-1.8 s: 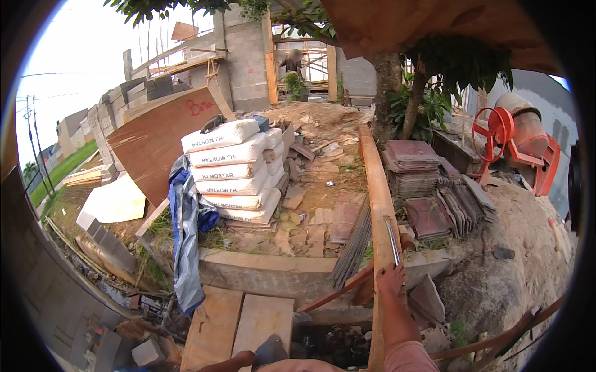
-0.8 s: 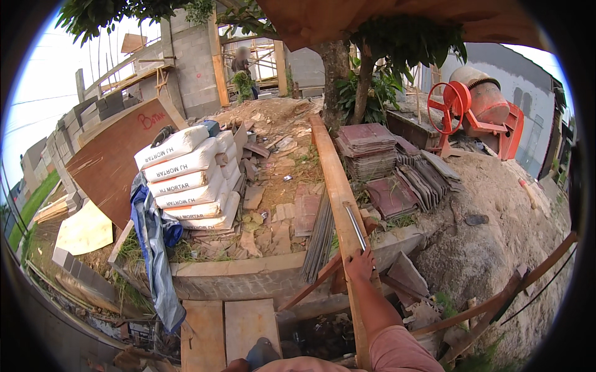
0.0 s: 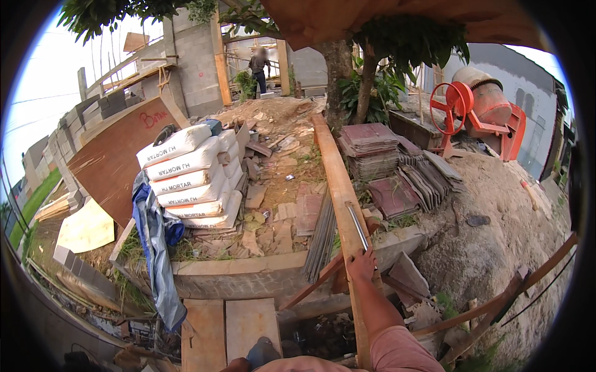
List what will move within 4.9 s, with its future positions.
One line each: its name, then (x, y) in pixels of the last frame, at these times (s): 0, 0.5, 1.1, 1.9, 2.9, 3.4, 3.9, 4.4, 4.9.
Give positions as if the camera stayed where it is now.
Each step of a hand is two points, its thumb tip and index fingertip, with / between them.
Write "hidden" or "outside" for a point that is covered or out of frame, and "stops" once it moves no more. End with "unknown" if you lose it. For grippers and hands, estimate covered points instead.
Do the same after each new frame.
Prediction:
left hand: (251, 363)/(253, 366) (251, 361)/(252, 368) (251, 362)/(250, 367) (251, 364)/(248, 364) (253, 367)/(251, 370) (256, 364)/(254, 367) (253, 363)/(252, 365) (260, 350)/(258, 347) (241, 360)/(239, 360)

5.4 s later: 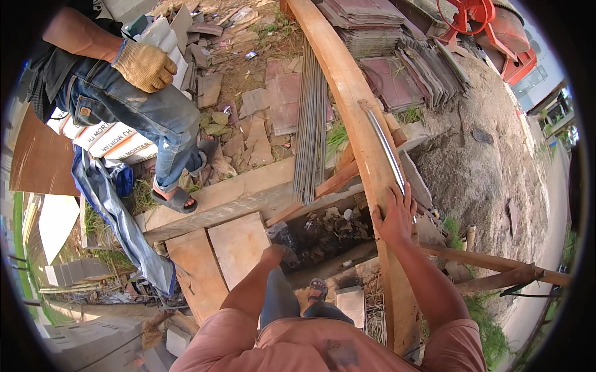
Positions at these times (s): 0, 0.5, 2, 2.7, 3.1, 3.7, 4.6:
thin steel rebar rod: hidden hidden (270, 167) (247, 166) (236, 181) (233, 176) (254, 136)
left hand: (283, 254)/(281, 254) (290, 217)/(287, 218) (267, 218)/(269, 212) (234, 209)/(232, 212) (223, 241)/(224, 241) (224, 244)/(225, 244) (248, 208)/(252, 210)
right hand: (379, 210)/(390, 189) (380, 224)/(392, 200) (377, 211)/(390, 190) (371, 208)/(385, 191) stops

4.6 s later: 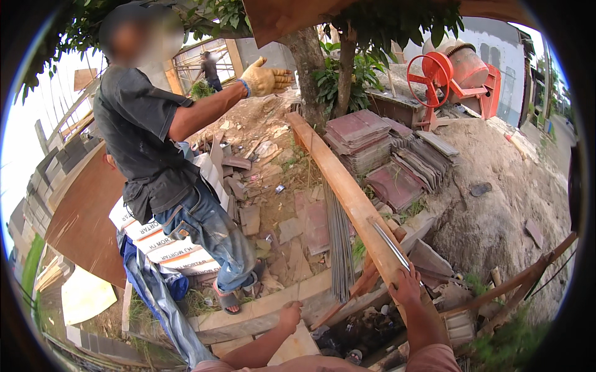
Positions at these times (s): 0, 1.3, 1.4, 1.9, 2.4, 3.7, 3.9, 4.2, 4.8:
shiny metal rebar bending wrench: (398, 255) (398, 255) (398, 255) (398, 255) (398, 255) (398, 255) (398, 255) (397, 256) (446, 324)
thin steel rebar rod: (299, 256) (331, 230) (331, 232) (339, 241) (342, 251) (342, 247) (357, 264) (373, 286) hidden
left hand: (300, 305)/(302, 307) (339, 300)/(347, 299) (342, 303)/(349, 302) (352, 302)/(355, 303) (358, 304)/(364, 305) (358, 303)/(361, 304) (373, 317)/(376, 317) (386, 334)/(389, 337) (436, 362)/(433, 362)
right hand: (392, 287)/(399, 272) (392, 289)/(399, 273) (392, 290)/(399, 274) (392, 288)/(400, 271) (394, 288)/(401, 272) (389, 284)/(396, 267) (398, 272)/(403, 257) (396, 266)/(399, 262) (428, 337)/(428, 331)

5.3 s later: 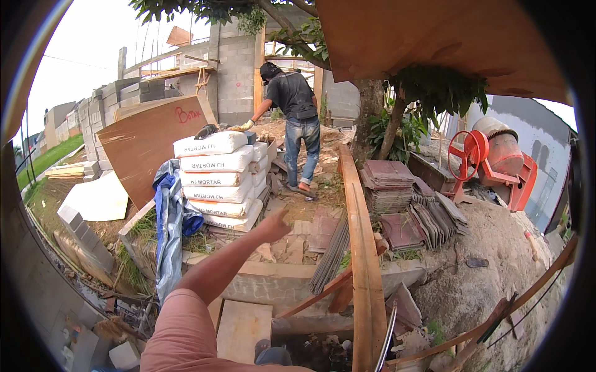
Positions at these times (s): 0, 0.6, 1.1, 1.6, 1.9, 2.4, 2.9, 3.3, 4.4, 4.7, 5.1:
shiny metal rebar bending wrench: (387, 339) (385, 336) (385, 338) (391, 339) (397, 343) (403, 349) (406, 352) (404, 351) outside outside outside
thin steel rebar rod: hidden hidden hidden hidden hidden hidden hidden hidden (362, 321) (367, 307) (365, 340)
left hand: (291, 231)/(286, 213) (307, 110)/(301, 88) (337, 193)/(330, 181) (222, 363)/(217, 362) (251, 347)/(248, 347) (268, 358)/(265, 355) (289, 353)/(285, 349) (256, 356)/(246, 359) (371, 312)/(370, 295) (376, 318)/(374, 301) unknown
right hand: (365, 370)/(370, 370) (371, 367)/(375, 365) (368, 364)/(373, 361) (367, 368)/(373, 365) outside outside outside outside outside outside outside

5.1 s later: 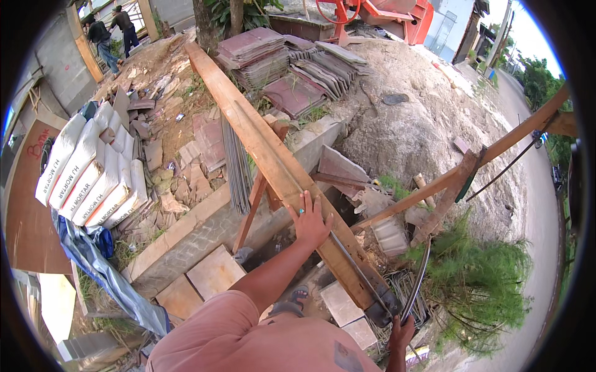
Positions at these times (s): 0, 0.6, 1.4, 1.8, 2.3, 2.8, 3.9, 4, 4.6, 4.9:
shiny metal rebar bending wrench: (418, 282) (436, 337) (452, 331) (418, 318) (430, 331) (420, 309) (422, 309) (423, 311) (416, 324) (421, 309)
thin steel rebar rod: (333, 241) (361, 284) (370, 287) (371, 287) (374, 288) (375, 290) (379, 312) stops
right hand: (395, 318)/(402, 320) (414, 362)/(421, 363) (422, 361)/(424, 360) (404, 350)/(408, 350) (409, 360)/(411, 362) (402, 343)/(405, 343) (411, 346)/(417, 345) (416, 348)/(422, 347) (430, 335)/(435, 334) (439, 315)/(444, 312)

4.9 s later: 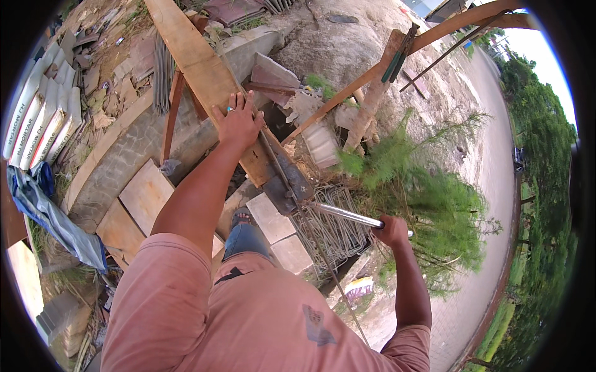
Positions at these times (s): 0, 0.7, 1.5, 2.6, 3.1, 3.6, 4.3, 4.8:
shiny metal rebar bending wrench: (352, 217) (354, 195) (349, 188) (347, 175) (340, 169) (353, 184) (324, 226) (317, 235)
thin steel rebar rod: (300, 209) (300, 203) (303, 206) (299, 236) (293, 237) (286, 252) (213, 242) (210, 238)
left hand: (259, 113)/(249, 91) (264, 114)/(248, 91) (286, 138)/(274, 113) (306, 192)/(306, 167) (333, 340)/(334, 347) (285, 342)/(282, 352) (174, 318)/(168, 321) (165, 328)/(161, 330)
right hand: (375, 227)/(381, 225) (383, 190)/(383, 187) (377, 187)/(378, 184) (382, 183)/(381, 182) (379, 182)/(381, 179) (385, 205)/(390, 203) (339, 256)/(348, 257) (337, 271)/(345, 268)

